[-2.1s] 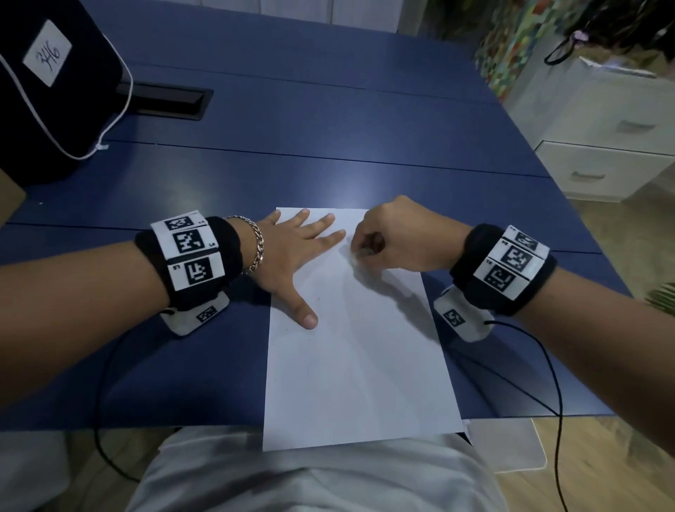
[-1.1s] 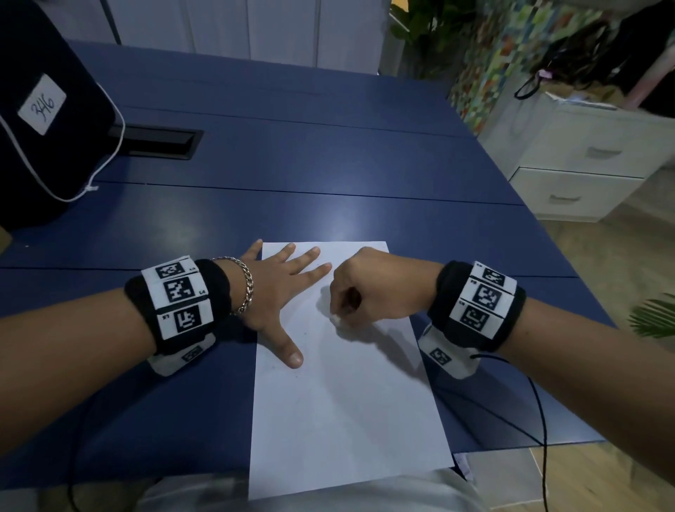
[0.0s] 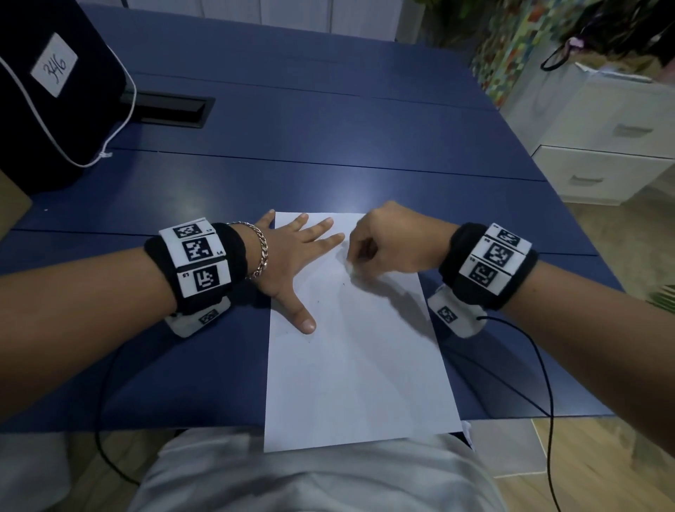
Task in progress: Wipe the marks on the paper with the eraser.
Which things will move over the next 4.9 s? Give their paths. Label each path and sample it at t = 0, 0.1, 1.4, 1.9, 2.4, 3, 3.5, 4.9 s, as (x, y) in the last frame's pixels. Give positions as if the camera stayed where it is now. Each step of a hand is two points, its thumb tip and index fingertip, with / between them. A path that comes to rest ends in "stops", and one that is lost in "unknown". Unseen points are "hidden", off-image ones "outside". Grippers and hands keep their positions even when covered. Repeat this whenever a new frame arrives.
white sheet of paper: (351, 322) (352, 323) (354, 309) (354, 310) (354, 311) (344, 310) (345, 312) (340, 307)
small white eraser: (350, 266) (353, 262) (333, 283) (332, 273) (337, 281) (340, 277) (323, 298) (336, 277)
left hand: (312, 331)/(339, 233) (312, 331)/(339, 233) (311, 333)/(317, 235) (312, 336)/(319, 236) (310, 336)/(318, 238) (302, 346)/(318, 241) (301, 347)/(319, 243) (317, 351)/(337, 246)
right hand: (362, 268)/(355, 266) (364, 264)/(357, 262) (338, 285)/(337, 279) (340, 275)/(340, 269) (344, 277)/(343, 275) (353, 280)/(343, 277) (331, 305)/(334, 301) (354, 284)/(345, 279)

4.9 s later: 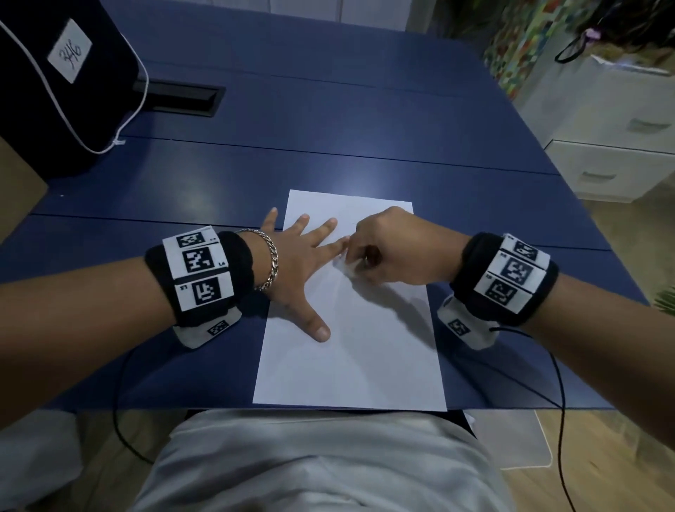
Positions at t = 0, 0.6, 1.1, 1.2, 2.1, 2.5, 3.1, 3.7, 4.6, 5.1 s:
white sheet of paper: (350, 296) (345, 293) (349, 298) (350, 296) (340, 325) (340, 324) stops
small white eraser: (347, 266) (350, 320) (354, 294) (374, 265) (379, 246) (362, 287) (378, 249) (376, 283) (401, 245) (400, 270)
left hand: (328, 338)/(348, 236) (327, 341)/(347, 236) (326, 342)/(349, 236) (327, 342)/(349, 237) (336, 332)/(354, 228) (334, 332)/(352, 231) (334, 336)/(357, 234) (333, 337)/(357, 234) (364, 335)/(374, 231) (362, 342)/(377, 235)
right hand: (364, 273)/(355, 268) (358, 328)/(351, 318) (366, 296)/(359, 292) (383, 271)/(372, 262) (386, 251)/(380, 242) (371, 286)/(362, 282) (386, 250)/(379, 247) (385, 290)/(378, 282) (410, 250)/(402, 240) (406, 277)/(391, 269)

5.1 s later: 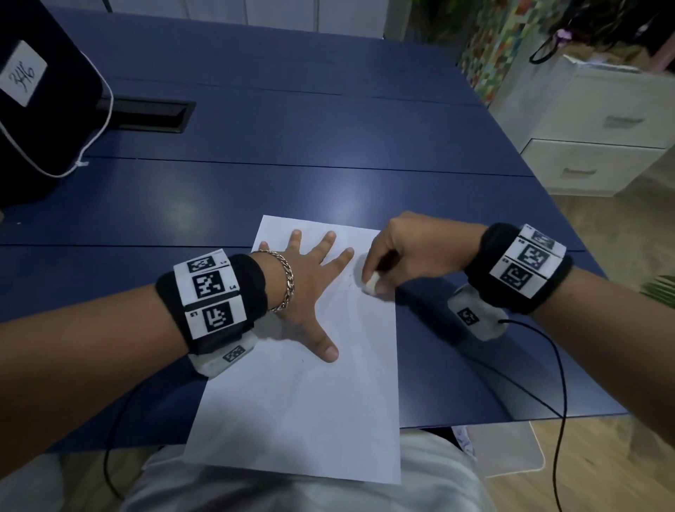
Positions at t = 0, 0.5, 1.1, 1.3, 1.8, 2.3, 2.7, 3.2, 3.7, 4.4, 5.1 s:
white sheet of paper: (312, 338) (310, 338) (312, 339) (311, 338) (311, 340) (309, 327) (308, 317) stops
small white eraser: (371, 284) (371, 284) (367, 310) (371, 292) (369, 307) (364, 292) (361, 285) (363, 302) (356, 344) (366, 320) (327, 315)
left hand: (334, 362)/(349, 248) (333, 361)/(350, 249) (332, 364)/(358, 255) (333, 363)/(359, 255) (332, 364)/(358, 255) (334, 345)/(353, 247) (330, 362)/(350, 255) (329, 363)/(351, 256) (327, 364)/(350, 257) (305, 357)/(324, 240) (302, 365)/(317, 255)
right hand: (378, 291)/(363, 283) (377, 288)/(365, 282) (374, 310)/(358, 307) (375, 295)/(361, 290) (383, 297)/(367, 301) (372, 291)/(359, 285) (369, 290)/(355, 284) (382, 300)/(367, 305) (373, 341)/(364, 348) (391, 316)/(373, 325) (341, 310)/(325, 313)

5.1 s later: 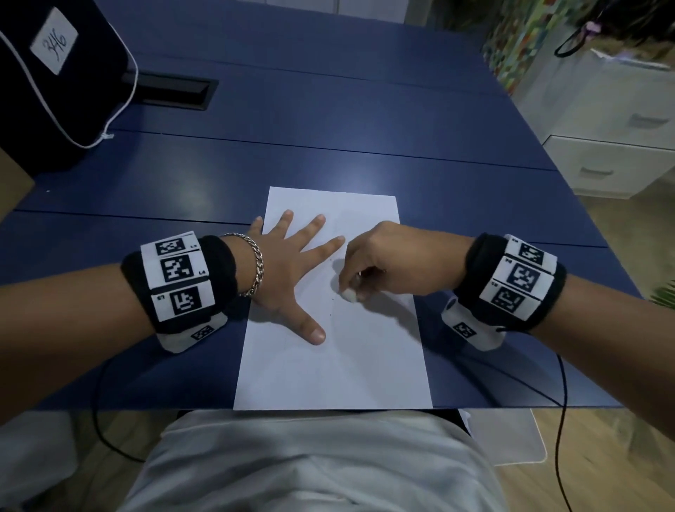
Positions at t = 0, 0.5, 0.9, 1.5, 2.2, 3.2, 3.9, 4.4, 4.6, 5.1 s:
small white eraser: (349, 295) (351, 276) (397, 219) (361, 286) (368, 277) (365, 235) (375, 298) (383, 310) (361, 298) (351, 304)
left hand: (325, 341)/(341, 236) (325, 342)/(340, 237) (321, 334)/(339, 230) (336, 322)/(353, 221) (336, 323)/(355, 222) (338, 320)/(346, 214) (343, 321)/(355, 217) (325, 329)/(353, 217) (309, 359)/(345, 244) (310, 364)/(342, 248)
right hand: (363, 290)/(347, 293) (368, 272)/(354, 277) (401, 226)/(395, 215) (379, 281)/(364, 285) (384, 276)/(379, 282) (375, 240)/(366, 238) (387, 301)/(375, 295) (401, 311)/(387, 310) (379, 296)/(364, 296) (367, 297)/(363, 304)

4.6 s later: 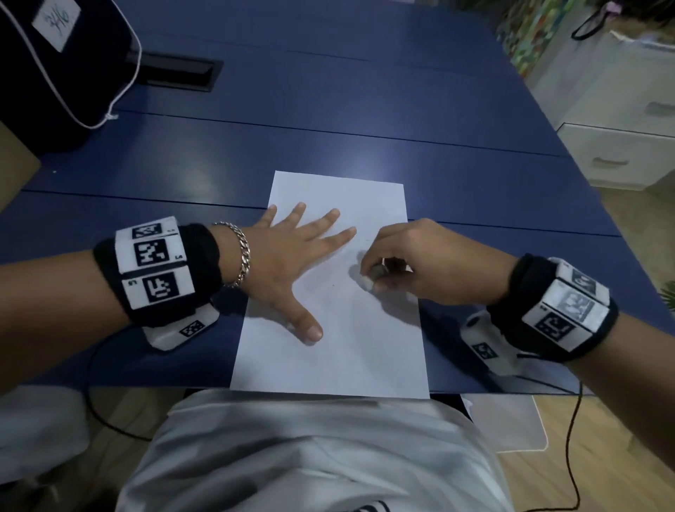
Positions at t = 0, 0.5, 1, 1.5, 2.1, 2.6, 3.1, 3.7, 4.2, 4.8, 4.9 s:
white sheet of paper: (335, 277) (335, 276) (335, 276) (333, 268) (333, 264) stops
small white eraser: (366, 282) (355, 288) (368, 289) (363, 282) (359, 285) hidden hidden (384, 291) (330, 289) hidden hidden
left hand: (313, 341)/(351, 228) (314, 346)/(348, 233) (304, 346)/(343, 225) (318, 351)/(355, 246) (319, 357)/(356, 245) (319, 357)/(357, 247) (323, 356)/(356, 243) (298, 345)/(335, 233) (291, 357)/(328, 244) stops
right hand: (384, 281)/(369, 280) (372, 281)/(368, 288) (383, 285)/(378, 290) (375, 282)/(370, 284) (378, 280)/(383, 285) (347, 305)/(352, 318) (375, 284)/(386, 292) (392, 288)/(394, 293) (344, 282)/(353, 292) (363, 281)/(370, 288) (358, 285)/(369, 293)

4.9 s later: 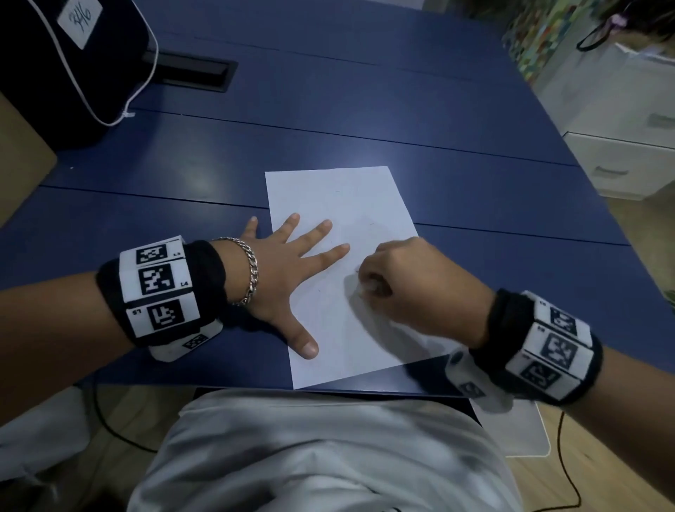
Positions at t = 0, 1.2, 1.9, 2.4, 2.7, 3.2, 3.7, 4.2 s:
white sheet of paper: (350, 262) (350, 260) (351, 260) (351, 260) (352, 252) stops
small white eraser: hidden hidden (378, 279) (416, 301) (405, 310) (340, 290) (326, 278) (337, 330)
left hand: (311, 358)/(344, 247) (314, 358)/(334, 238) (317, 357)/(334, 237) (317, 351)/(343, 233) (321, 332)/(345, 241) (317, 350)/(342, 244) stops
right hand: (377, 287)/(388, 296) (357, 284)/(371, 293) (389, 278)/(389, 282) (418, 307)/(415, 303) (407, 311)/(400, 312) (348, 286)/(341, 289) (348, 279)/(347, 286) (349, 328)/(355, 332)

